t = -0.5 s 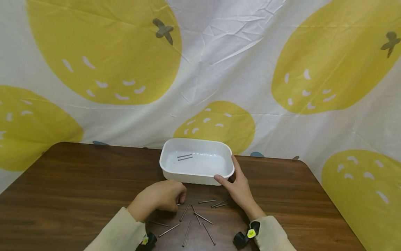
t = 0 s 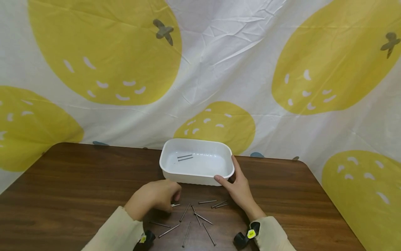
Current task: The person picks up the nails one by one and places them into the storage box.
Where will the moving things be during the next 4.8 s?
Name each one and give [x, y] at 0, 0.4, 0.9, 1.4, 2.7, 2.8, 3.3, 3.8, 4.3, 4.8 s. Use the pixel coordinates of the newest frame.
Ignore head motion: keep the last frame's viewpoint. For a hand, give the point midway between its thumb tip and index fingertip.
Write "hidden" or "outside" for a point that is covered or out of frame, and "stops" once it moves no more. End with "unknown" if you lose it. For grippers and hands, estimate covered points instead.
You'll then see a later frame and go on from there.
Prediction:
steel nail: [174, 205] [175, 204] [175, 202] [175, 200] [178, 191] [179, 191] [180, 189] [180, 179] [183, 164] [184, 159]
left hand: [174, 201] [174, 201] [174, 200] [176, 198] [182, 187] [182, 187] [184, 185] [184, 176] [187, 162] [189, 157]

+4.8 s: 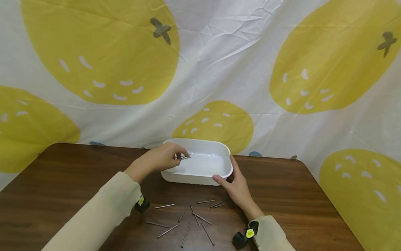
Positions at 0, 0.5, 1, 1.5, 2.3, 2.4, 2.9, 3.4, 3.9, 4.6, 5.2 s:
steel nail: [182, 159] [185, 155] [187, 155] [193, 157] [195, 156] [195, 156] [195, 157] [192, 160] stops
left hand: [187, 156] [190, 152] [193, 154] [197, 156] [199, 155] [199, 155] [199, 156] [199, 154] [186, 162] [183, 170] [180, 187]

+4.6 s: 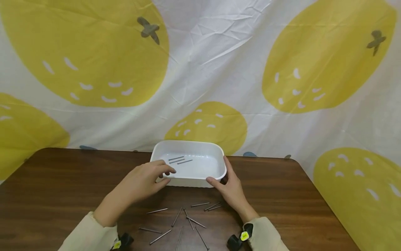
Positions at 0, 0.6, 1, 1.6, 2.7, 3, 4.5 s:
left hand: [176, 173] [173, 190] [168, 202] [166, 204] [163, 205] [163, 205] [168, 191]

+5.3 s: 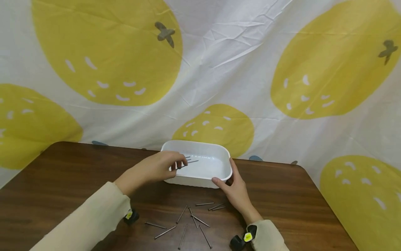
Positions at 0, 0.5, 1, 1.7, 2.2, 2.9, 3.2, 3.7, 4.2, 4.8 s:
steel nail: [177, 169] [180, 163] [184, 160] [187, 160] [187, 161] [184, 162] stops
left hand: [184, 165] [184, 160] [188, 158] [190, 157] [190, 159] [191, 152] [185, 158] [172, 181] [168, 203] [161, 217]

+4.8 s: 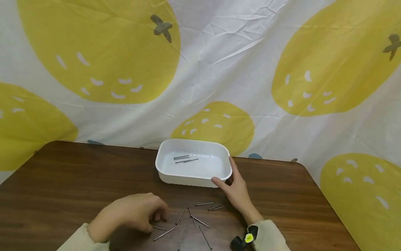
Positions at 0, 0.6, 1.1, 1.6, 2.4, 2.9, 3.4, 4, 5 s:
steel nail: [157, 228] [160, 229] [161, 227] [161, 224] [162, 217] [164, 208] [174, 182] [184, 162] [184, 155]
left hand: [160, 219] [163, 219] [163, 220] [162, 218] [163, 211] [169, 203] [179, 178] [188, 161] [188, 157]

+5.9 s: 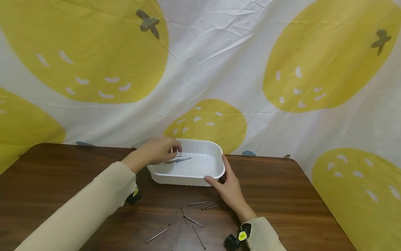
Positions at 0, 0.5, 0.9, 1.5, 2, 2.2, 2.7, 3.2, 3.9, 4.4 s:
steel nail: [157, 236] [157, 236] [157, 236] [157, 236] [157, 236] [164, 230] [164, 227] [163, 223] [168, 215] [168, 201]
left hand: [182, 152] [170, 164] [166, 176] [163, 212] [167, 218] [166, 221] [163, 222] [164, 218] [171, 209] [171, 196]

